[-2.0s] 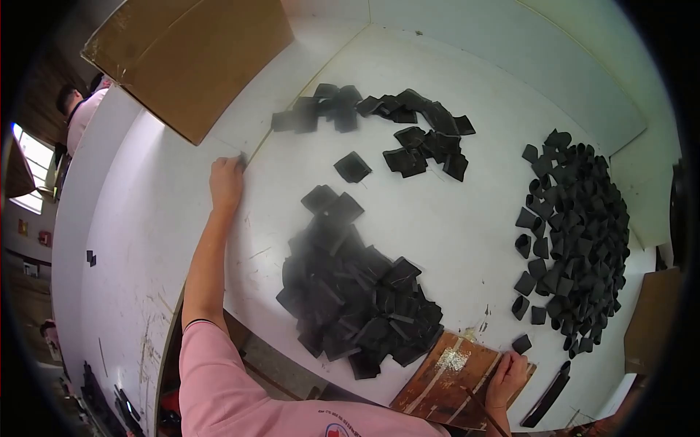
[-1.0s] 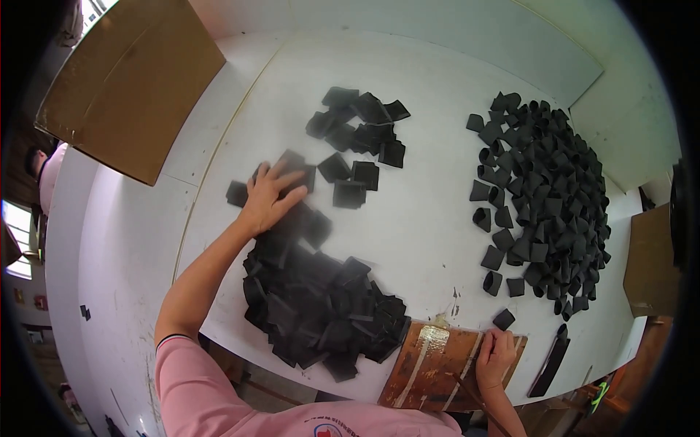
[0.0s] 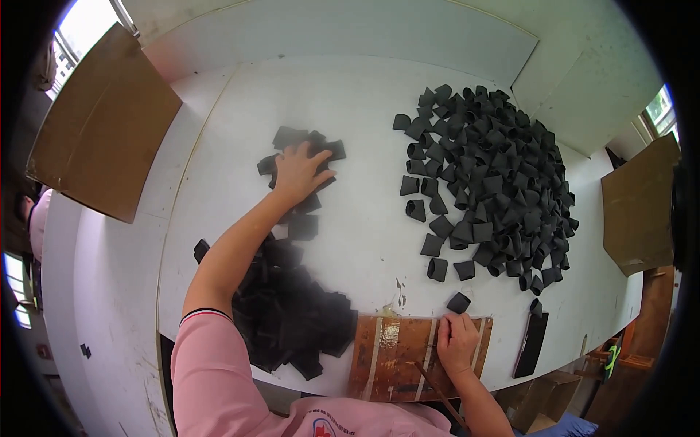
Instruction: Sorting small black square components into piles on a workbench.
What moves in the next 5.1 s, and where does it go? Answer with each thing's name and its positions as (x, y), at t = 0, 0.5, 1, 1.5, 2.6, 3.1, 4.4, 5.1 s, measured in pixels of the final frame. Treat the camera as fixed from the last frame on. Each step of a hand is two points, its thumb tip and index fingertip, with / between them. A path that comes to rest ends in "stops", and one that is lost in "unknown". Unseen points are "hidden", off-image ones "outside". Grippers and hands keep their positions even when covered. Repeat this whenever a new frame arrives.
bunch of flat black squares: (303, 156) (304, 188) (344, 315) hidden hidden hidden hidden hidden
small black fabric sleeve: hidden (272, 192) (272, 192) (282, 198) (437, 432) outside hidden hidden
left hand: (330, 174)/(327, 153) (309, 194)/(310, 192) (348, 346)/(346, 323) (281, 195)/(274, 189) (413, 420)/(414, 399) (424, 418)/(427, 414) (414, 399)/(415, 400) (409, 390)/(408, 390)
right hand: (446, 321)/(447, 319) (442, 315)/(444, 314) (445, 312)/(446, 312) (441, 309)/(442, 308) (434, 403)/(429, 397) (443, 410)/(453, 414) (430, 404)/(433, 400) (425, 401)/(428, 400)

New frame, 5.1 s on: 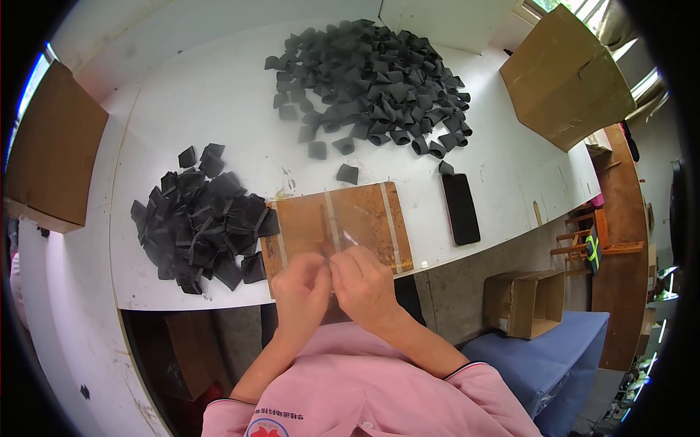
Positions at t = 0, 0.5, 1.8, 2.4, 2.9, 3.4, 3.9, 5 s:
small black fabric sleeve: hidden (332, 265) (318, 225) (332, 223) (309, 224) hidden hidden hidden
left hand: (322, 265)/(320, 265) (320, 266)/(318, 266) (292, 226)/(302, 210) (324, 220)/(323, 205) (284, 232)/(287, 222) (270, 215)/(258, 202) (251, 213)/(254, 217) (274, 229)/(292, 206)
right hand: (337, 267)/(337, 262) (344, 264)/(348, 257) (330, 198)/(333, 220) (318, 238)/(331, 208) (320, 228)/(326, 217) (372, 193)/(363, 199) (325, 260)/(325, 257) (327, 203)/(328, 226)

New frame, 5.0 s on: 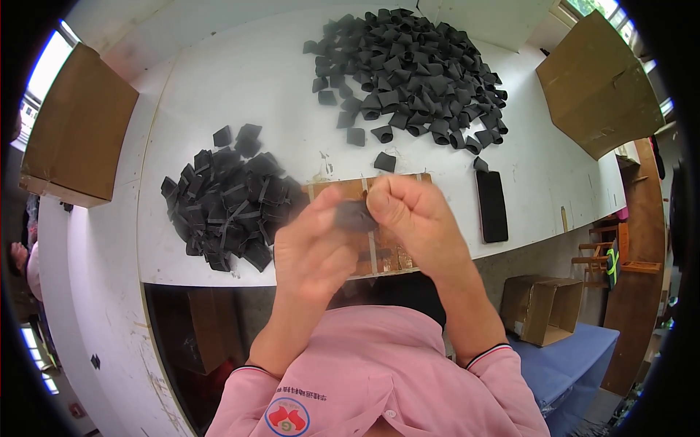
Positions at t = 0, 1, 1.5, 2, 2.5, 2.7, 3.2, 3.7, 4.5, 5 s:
small black fabric sleeve: (354, 216) (342, 205) (445, 96) hidden hidden hidden hidden hidden hidden hidden
small black fabric sleeve: hidden hidden (302, 202) (350, 241) (368, 240) (361, 242) (359, 229) (363, 246) (362, 207) (336, 197)
left hand: (317, 214)/(337, 193) (313, 204)/(321, 200) (313, 208)/(297, 198) (336, 262)/(343, 255) (351, 240)/(353, 239) (353, 238)/(353, 240) (351, 232)/(346, 225) (345, 240)/(340, 223) (339, 207)/(340, 188) (304, 196)/(313, 189)
right hand: (372, 192)/(370, 215) (366, 212)/(375, 203) (429, 141)/(416, 145) (355, 242)/(349, 247) (377, 246)/(379, 234) (373, 251)/(377, 236) (372, 235)/(371, 231) (377, 230)/(378, 248) (366, 192)/(364, 210) (356, 217)/(372, 193)

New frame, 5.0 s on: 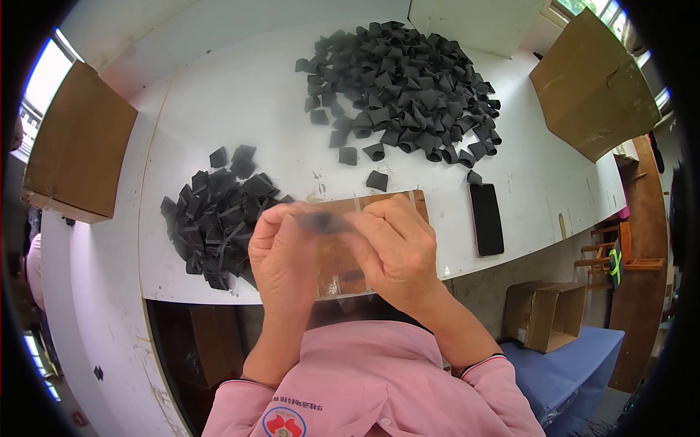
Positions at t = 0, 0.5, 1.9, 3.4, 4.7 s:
small black fabric sleeve: (322, 223) (341, 234) hidden hidden hidden
small black fabric sleeve: hidden hidden (280, 269) (359, 260) (343, 236)
left hand: (290, 223)/(298, 216) (313, 235)/(317, 224) (284, 280)/(281, 274) (357, 272)/(354, 264) (314, 233)/(333, 209)
right hand: (342, 241)/(356, 217) (356, 240)/(361, 227) (345, 282)/(347, 282) (365, 270)/(372, 258) (358, 206)/(360, 233)

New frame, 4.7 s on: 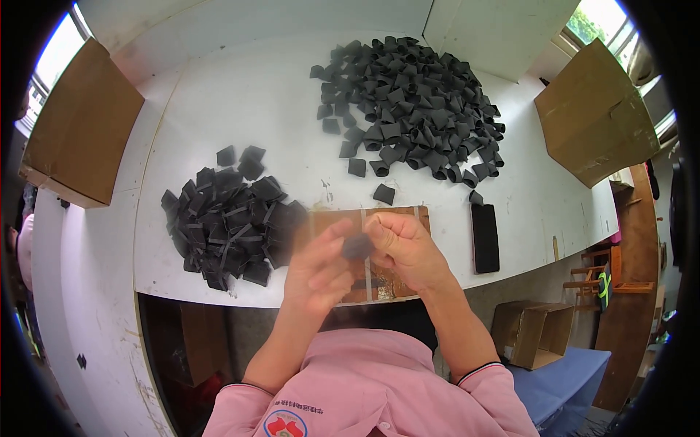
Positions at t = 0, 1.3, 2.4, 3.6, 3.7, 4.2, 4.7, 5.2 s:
small black fabric sleeve: (357, 247) (347, 237) (444, 123) hidden hidden hidden hidden hidden
left hand: (327, 242)/(348, 220) (322, 228)/(330, 226) (352, 183)/(350, 177) (349, 217)/(358, 216) (353, 222)/(359, 221) (350, 243)/(353, 234) (366, 241)/(367, 232) (260, 186)/(250, 182)
right hand: (374, 219)/(373, 245) (357, 255)/(370, 237) (446, 145)/(429, 154) (369, 259)/(372, 228) (367, 260)/(370, 231) (366, 253)/(372, 238) (375, 248)/(375, 235) (430, 170)/(421, 164)

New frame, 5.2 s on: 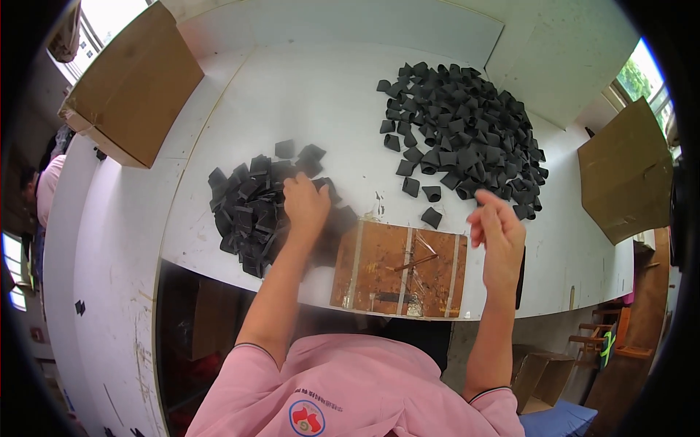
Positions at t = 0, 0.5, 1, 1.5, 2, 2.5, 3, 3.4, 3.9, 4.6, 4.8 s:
small black fabric sleeve: hidden (386, 254) (399, 297) (405, 289) (409, 276) (415, 277) (417, 261) (411, 264) (419, 262) (402, 255) (408, 260)
left hand: (318, 182)/(308, 177) (365, 250)/(370, 245) (384, 291)/(387, 288) (403, 285)/(401, 284) (401, 282)/(400, 273) (392, 262)/(394, 249) (401, 254)/(406, 239) (405, 263)/(407, 235) (409, 254)/(411, 242) (381, 246)/(384, 247) (395, 257)/(395, 251)
right hand: (487, 206)/(479, 198) (383, 289)/(392, 277) (396, 303)/(411, 289) (402, 300)/(415, 294) (418, 280)/(422, 273) (428, 271)/(421, 289) (429, 245)/(425, 264) (419, 251)/(419, 267) (415, 274)/(433, 252) (414, 270)/(424, 259) (413, 271)/(424, 261)

